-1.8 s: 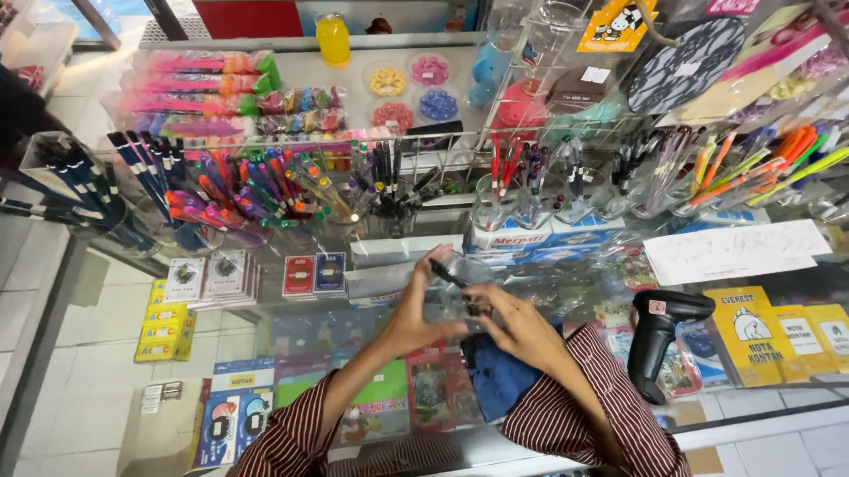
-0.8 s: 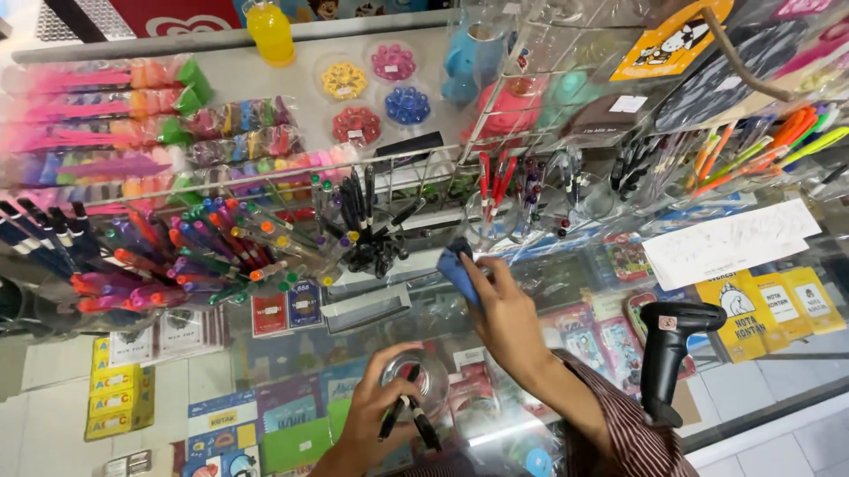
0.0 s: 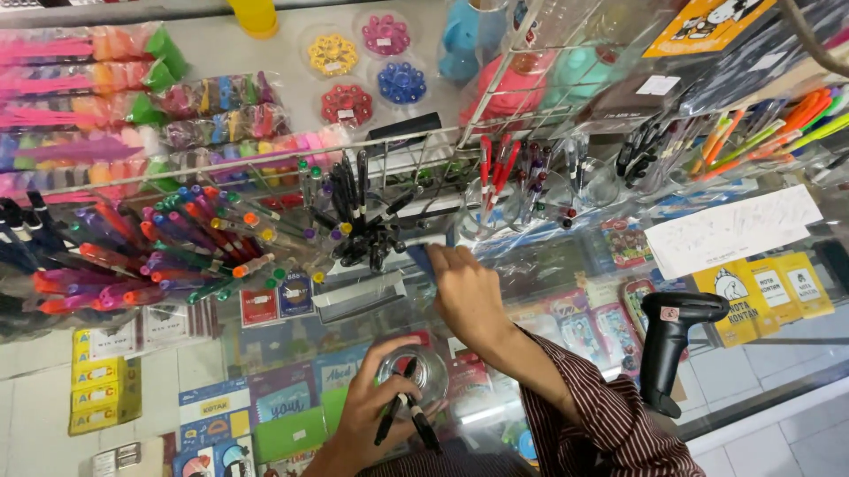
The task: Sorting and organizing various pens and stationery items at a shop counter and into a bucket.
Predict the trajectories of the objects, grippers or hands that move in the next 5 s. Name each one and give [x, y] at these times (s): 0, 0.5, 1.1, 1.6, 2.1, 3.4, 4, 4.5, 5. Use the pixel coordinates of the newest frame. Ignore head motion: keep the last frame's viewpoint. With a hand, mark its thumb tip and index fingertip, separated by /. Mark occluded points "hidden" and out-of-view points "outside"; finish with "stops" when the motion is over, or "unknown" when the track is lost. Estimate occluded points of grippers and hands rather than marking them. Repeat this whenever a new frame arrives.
clear drinking glass: [411, 376] [418, 378] [417, 377] [417, 378] [417, 372] [416, 375] [415, 369] [424, 386] [408, 466]
bunch of black pens: [405, 408] [411, 411] [412, 409] [413, 410] [411, 403] [412, 404] [410, 395] [406, 401] [399, 472]
blue cloth: [427, 254] [451, 270] [498, 304] [467, 316] [428, 206] [418, 207] [443, 303] [563, 374] [607, 423]
left hand: [436, 412]/[413, 394] [441, 415]/[418, 394] [429, 414]/[419, 393] [436, 414]/[420, 394] [430, 406]/[417, 391] [433, 408]/[417, 392] [438, 403]/[415, 388] [450, 400]/[415, 402] outside/[399, 427]
right hand: [446, 289]/[423, 250] [458, 275]/[447, 239] [530, 277]/[516, 265] [470, 351]/[471, 297] [441, 236]/[426, 191] [443, 241]/[421, 196] [483, 329]/[449, 288] [592, 360]/[567, 340] [589, 444]/[619, 392]

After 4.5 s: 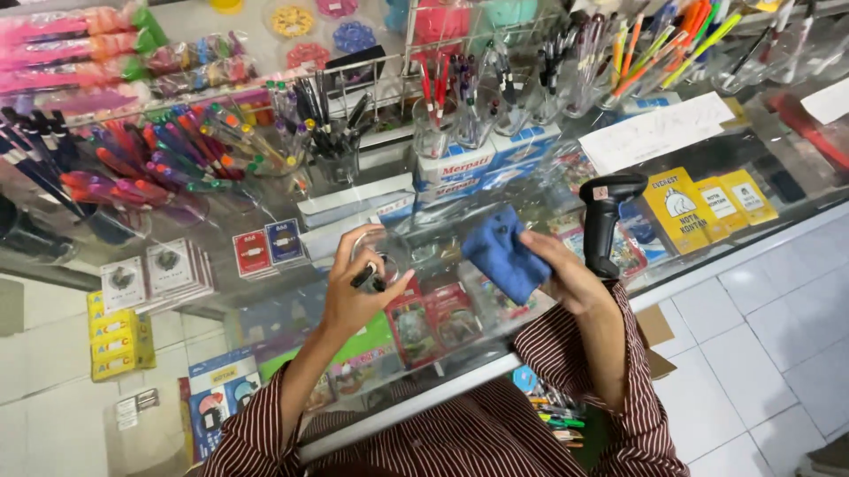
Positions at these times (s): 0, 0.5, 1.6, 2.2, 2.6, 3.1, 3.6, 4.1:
clear drinking glass: [381, 257] [367, 306] [369, 314] stops
bunch of black pens: [369, 276] [362, 314] [370, 318] [373, 317] [236, 386] [304, 353] [317, 360] [312, 363]
blue cloth: [505, 254] [534, 268] [547, 275] [540, 286] [540, 286] [537, 276] [549, 279] [561, 345]
left hand: [407, 275]/[376, 276] [397, 344]/[357, 274] [379, 360]/[339, 308] [389, 319]/[370, 305] [252, 388]/[219, 401] [322, 403]/[327, 372] [381, 382]/[376, 364] [569, 345]/[544, 282]
right hand: [526, 236]/[509, 233] [526, 294]/[544, 247] [572, 279]/[578, 275] [451, 311]/[444, 285] [390, 339]/[399, 263] [501, 287]/[514, 263] [576, 271]/[581, 264] [577, 266]/[585, 260]

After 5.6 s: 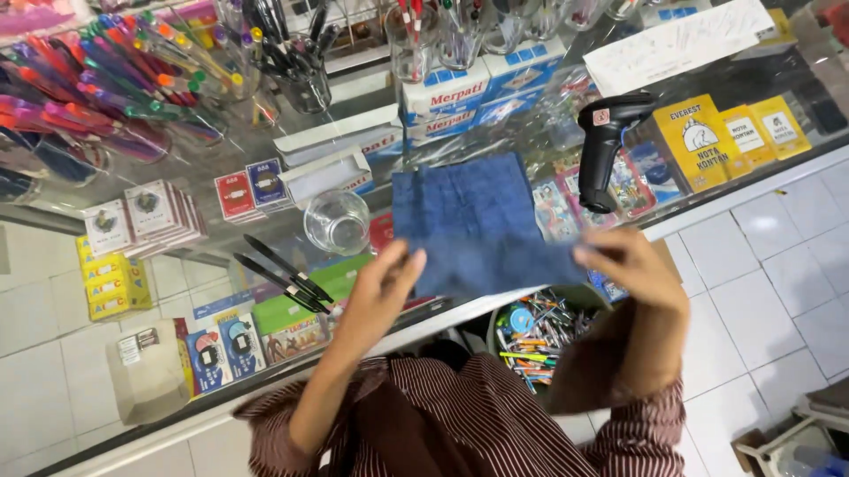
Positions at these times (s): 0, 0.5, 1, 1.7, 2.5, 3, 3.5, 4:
blue cloth: [475, 225] [477, 217] [471, 214] [460, 211] [462, 317] [488, 345] [470, 356] [425, 353]
left hand: [419, 268]/[409, 274] [456, 217]/[425, 186] [410, 191]/[397, 184] [398, 290]/[407, 262] [449, 273]/[440, 253] [488, 345]/[493, 297] [458, 372]/[455, 348] [397, 344]/[398, 299]
right hand: [577, 258]/[584, 264] [521, 182]/[526, 184] [512, 175]/[515, 158] [516, 266]/[519, 248] [520, 416]/[504, 407] [509, 339]/[512, 284] [502, 314]/[463, 290] [460, 363]/[452, 354]

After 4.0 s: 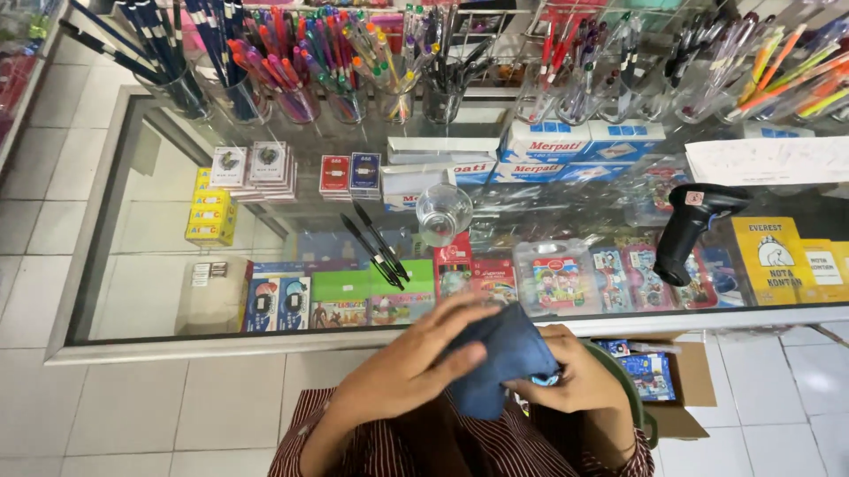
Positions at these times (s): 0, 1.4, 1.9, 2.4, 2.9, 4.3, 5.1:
clear drinking glass: [444, 212] [462, 247] [487, 263] [497, 257] [487, 263] [404, 259] [298, 273]
blue cloth: [501, 355] [508, 286] [504, 318] [497, 305] [486, 265] [554, 247] [568, 244]
left hand: [477, 339]/[488, 301] [474, 256]/[487, 219] [523, 285]/[539, 275] [517, 271]/[529, 253] [519, 292]/[540, 281] [374, 231]/[423, 239] [343, 274]/[280, 245]
right hand: [511, 385]/[507, 373] [518, 290]/[518, 258] [498, 314]/[494, 301] [485, 298]/[491, 283] [523, 274]/[500, 272] [599, 244]/[576, 229] [429, 267]/[446, 240]

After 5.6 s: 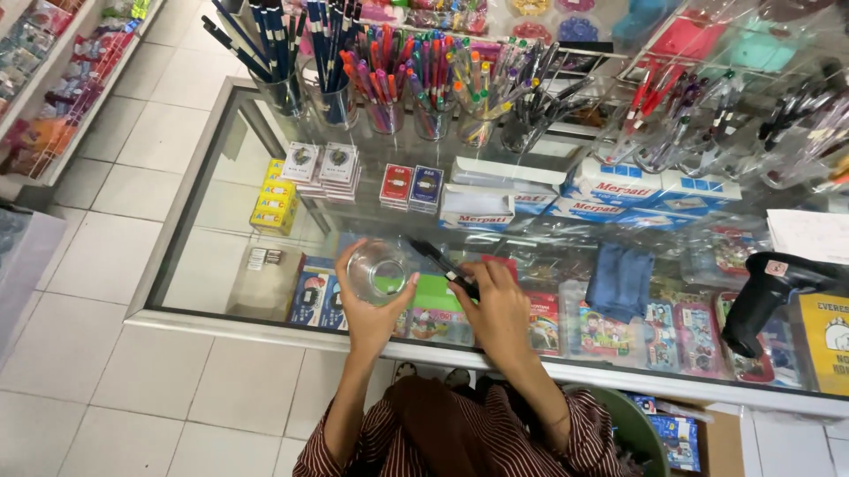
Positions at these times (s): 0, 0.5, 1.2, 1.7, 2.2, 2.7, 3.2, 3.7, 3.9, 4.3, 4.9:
clear drinking glass: [377, 272] [382, 272] [418, 283] [442, 308] [472, 253] [487, 207] [558, 231] hidden hidden hidden hidden
bunch of black pens: [443, 268] [470, 283] [494, 313] [478, 321] [501, 259] [520, 201] [586, 218] hidden hidden hidden hidden
left hand: [416, 278]/[364, 240] [419, 280]/[372, 240] [438, 289]/[409, 252] [460, 310]/[443, 276] [515, 278]/[469, 227] [527, 227]/[479, 185] [539, 302]/[493, 259] [648, 402]/[642, 371] outside outside outside/[568, 468]
right hand: [452, 287]/[466, 268] [484, 311]/[481, 285] [513, 335]/[506, 309] [472, 349]/[476, 295] [560, 298]/[568, 262] [564, 305]/[550, 294] [614, 463]/[598, 439] outside outside outside outside

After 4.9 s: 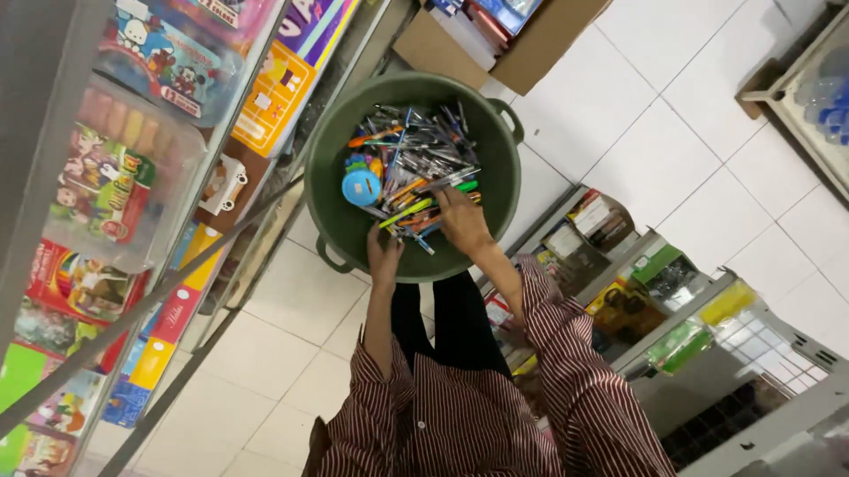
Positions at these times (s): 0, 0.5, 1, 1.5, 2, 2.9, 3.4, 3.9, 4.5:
yellow-green pen: [406, 212] [417, 199] [422, 198] [409, 184] [380, 157] [399, 102] stops
light blue pen: hidden hidden hidden [447, 179] [460, 158] [475, 145] [475, 145] [479, 159] [467, 139]
black pen with white label: hidden hidden hidden hidden hidden [402, 184] [418, 164] [410, 162] [399, 159]
left hand: [393, 235]/[378, 221] [419, 223]/[407, 210] [424, 228]/[420, 214] [401, 218]/[405, 206] [377, 202]/[375, 187] [406, 191]/[406, 187] [419, 194]/[422, 169] [439, 171]/[441, 157] [402, 169]/[396, 168]
right hand: [443, 220]/[436, 185] [439, 202]/[430, 184] [447, 210]/[436, 190] [443, 212]/[434, 187] [470, 172]/[468, 157] [441, 177]/[448, 166] [444, 191]/[454, 187] [464, 164]/[465, 164] [460, 173]/[477, 129]

